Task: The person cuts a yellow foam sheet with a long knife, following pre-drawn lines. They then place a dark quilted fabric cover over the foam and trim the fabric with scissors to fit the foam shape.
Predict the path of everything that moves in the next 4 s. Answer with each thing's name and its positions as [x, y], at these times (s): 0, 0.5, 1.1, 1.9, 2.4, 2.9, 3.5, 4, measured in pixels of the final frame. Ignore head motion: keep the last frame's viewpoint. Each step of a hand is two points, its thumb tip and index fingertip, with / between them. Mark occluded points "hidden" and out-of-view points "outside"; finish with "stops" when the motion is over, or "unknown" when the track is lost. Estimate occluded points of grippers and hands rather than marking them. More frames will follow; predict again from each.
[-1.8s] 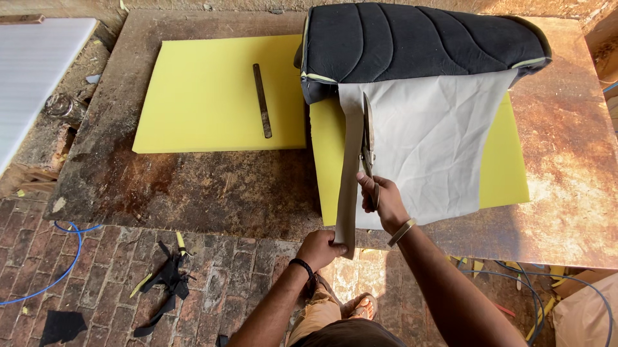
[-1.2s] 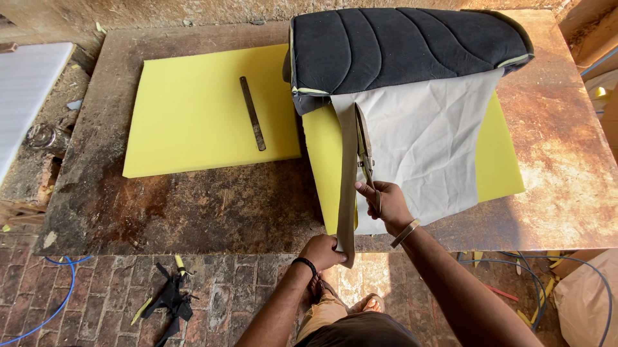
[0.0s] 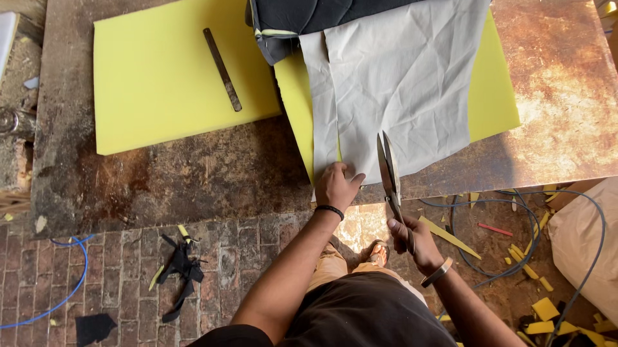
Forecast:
large metal scissors: [392, 193] [390, 243] [385, 223] [375, 187] [374, 161] [367, 118] [360, 100] [361, 95]
black quilted seat cover with grey fabric flap: [394, 58] [389, 57] [389, 65] [384, 46] [379, 38] [384, 39] stops
left hand: [360, 175]/[343, 167] [353, 177]/[342, 176] [366, 186]/[345, 174] [365, 193]/[356, 187] [365, 190]/[358, 184] [367, 197]/[359, 191] [360, 201]/[353, 193] [351, 206]/[343, 202]
right hand: [390, 222]/[392, 233] [396, 273]/[393, 272] [381, 256]/[381, 257] [375, 219]/[379, 229] [372, 183]/[366, 192] [358, 149]/[361, 162] [353, 120]/[355, 140] [354, 120]/[363, 138]

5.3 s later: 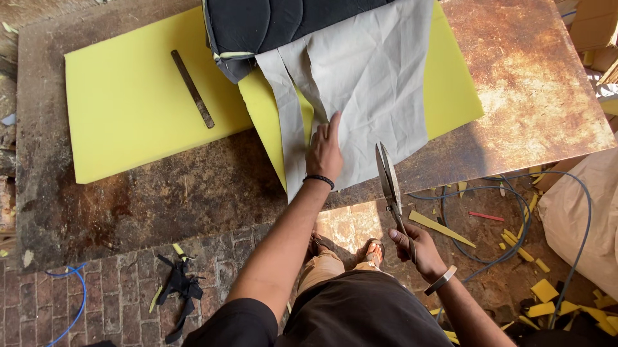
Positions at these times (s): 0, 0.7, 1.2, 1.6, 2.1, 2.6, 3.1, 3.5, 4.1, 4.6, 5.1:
large metal scissors: [393, 202] [397, 226] [389, 239] [383, 214] [387, 207] [386, 173] [372, 156] [357, 135] [357, 127] [349, 116] [342, 109]
black quilted seat cover with grey fabric flap: [350, 63] [342, 61] [349, 65] [351, 67] [351, 56] [354, 52] [343, 39] [342, 42] [341, 45] [340, 47] [341, 50]
left hand: [331, 143]/[334, 110] [338, 184]/[341, 172] [349, 175]/[347, 176] [363, 187]/[362, 185] [364, 188]/[363, 185] [373, 187]/[371, 184] [369, 191]/[364, 187] [366, 202]/[358, 193] [340, 95]/[327, 92] [338, 112]/[329, 113] [336, 122]/[323, 124]
right hand: [390, 230]/[396, 240] [398, 255]/[404, 263] [391, 269]/[392, 272] [380, 248]/[381, 251] [386, 239]/[388, 245] [383, 211]/[383, 212] [370, 183]/[368, 190] [357, 154]/[356, 166] [356, 155]/[366, 171] [345, 142]/[357, 159] [340, 134]/[348, 150]

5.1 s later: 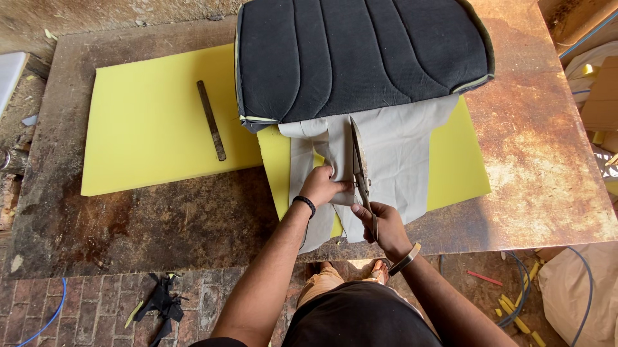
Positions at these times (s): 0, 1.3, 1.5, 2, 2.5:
large metal scissors: [361, 179] [402, 222] [401, 230] [399, 238] [399, 265]
left hand: [352, 185]/[339, 183] [370, 217]/[357, 192] [372, 222]/[367, 197] [353, 212]/[336, 197] [351, 200]/[340, 194]
right hand: [354, 206]/[361, 220] [398, 247]/[402, 263] [400, 254]/[409, 269] [401, 264]/[409, 275] [405, 296]/[412, 304]

